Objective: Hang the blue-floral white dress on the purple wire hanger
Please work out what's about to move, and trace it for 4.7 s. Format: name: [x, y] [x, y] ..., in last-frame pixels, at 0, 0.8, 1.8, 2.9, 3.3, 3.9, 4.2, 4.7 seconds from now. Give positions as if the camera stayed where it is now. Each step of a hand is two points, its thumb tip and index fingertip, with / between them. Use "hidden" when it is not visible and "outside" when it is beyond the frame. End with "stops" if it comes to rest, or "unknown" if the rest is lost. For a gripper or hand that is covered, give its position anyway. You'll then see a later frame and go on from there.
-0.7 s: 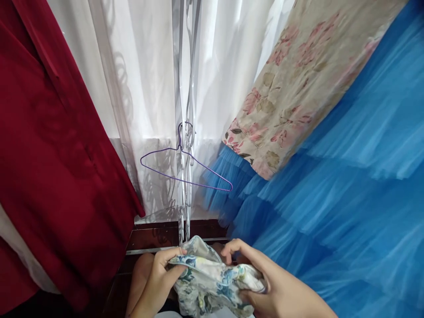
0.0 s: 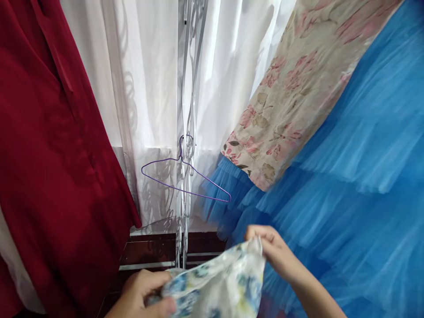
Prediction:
blue-floral white dress: [219, 287] [188, 235] [188, 227] [181, 218] [120, 259] [191, 227] [178, 227] [180, 231]
purple wire hanger: [184, 174] [184, 174] [188, 161] [155, 147] [145, 198] [212, 160] [197, 157] [199, 170]
left hand: [172, 296]/[168, 293] [140, 234]/[142, 238] [146, 170]/[147, 172] [144, 158]/[147, 160] [181, 185]/[173, 183] [135, 211]/[156, 205] [151, 230]/[146, 221] unknown
right hand: [248, 238]/[253, 250] [203, 172]/[204, 174] [239, 187]/[224, 192] [233, 209]/[213, 184] [202, 233]/[195, 189] [239, 202]/[235, 167] [229, 193]/[222, 160] [221, 230]/[219, 215]

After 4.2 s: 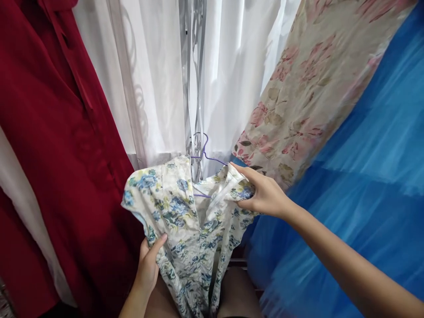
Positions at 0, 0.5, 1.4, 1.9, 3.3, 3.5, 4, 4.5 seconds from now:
blue-floral white dress: [189, 234] [191, 238] [196, 244] [202, 231] [214, 239] [220, 249] [218, 295] outside
purple wire hanger: [203, 163] [205, 177] stops
right hand: [240, 199]/[230, 164] [234, 238]/[231, 222] [213, 254]/[217, 273] [220, 214]/[219, 229] [224, 231]/[225, 240] [239, 248]/[243, 262] [228, 284]/[220, 280] [243, 287]/[246, 297]

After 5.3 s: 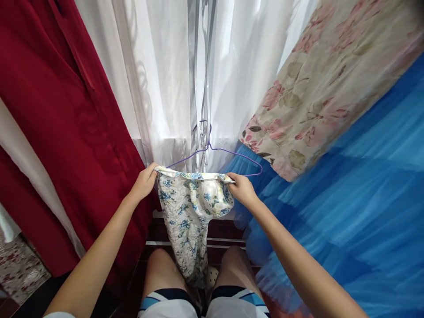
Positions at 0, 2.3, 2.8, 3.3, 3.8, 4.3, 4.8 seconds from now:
blue-floral white dress: [191, 212] hidden hidden [185, 221] [191, 219] [193, 214] [195, 221]
purple wire hanger: [210, 157] hidden hidden [198, 160] stops
right hand: [230, 184]/[221, 177] outside/[227, 236] [234, 288]/[214, 273] [203, 233]/[205, 244] [200, 245]/[202, 255] [201, 175]/[200, 182] [197, 175]/[198, 184]

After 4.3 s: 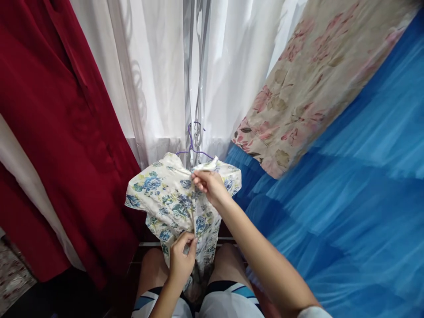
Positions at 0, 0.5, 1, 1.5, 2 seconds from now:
blue-floral white dress: [187, 210] [188, 215] [182, 203] [194, 241] [222, 276]
left hand: [196, 241]/[196, 246] [180, 181]/[182, 170] [122, 166]/[128, 167] [192, 211]/[195, 215] [211, 250]/[213, 257]
right hand: [195, 172]/[194, 178] [191, 172]/[192, 181] [189, 196]/[195, 204] [205, 220]/[195, 227] [237, 269]/[235, 271]

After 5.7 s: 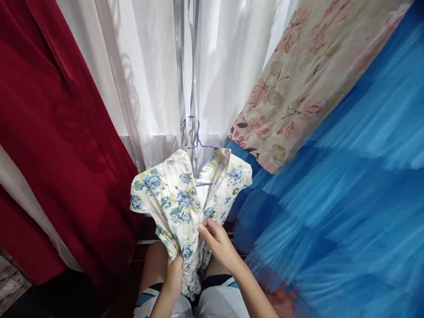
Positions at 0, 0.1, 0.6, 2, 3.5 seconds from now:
blue-floral white dress: [187, 212] [187, 211] [195, 209] [195, 198] [196, 230]
left hand: [185, 247]/[184, 234] [182, 246]/[181, 233] [200, 240]/[202, 240] [143, 177]/[148, 181] [153, 210]/[154, 205]
right hand: [200, 229]/[202, 241] [201, 227]/[204, 242] [199, 236]/[202, 250] [199, 195]/[202, 205] [235, 212]/[229, 209]

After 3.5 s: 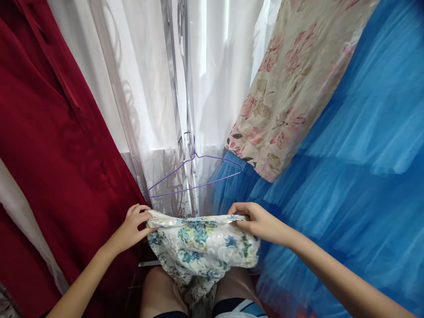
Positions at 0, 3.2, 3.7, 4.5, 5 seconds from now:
blue-floral white dress: [199, 247] hidden hidden [179, 229] [183, 221]
purple wire hanger: [195, 170] hidden hidden [180, 171] [180, 171]
right hand: [236, 225]/[231, 222] [206, 292]/[193, 293] [206, 277]/[198, 287] [201, 248]/[209, 264] [190, 212]/[191, 224]

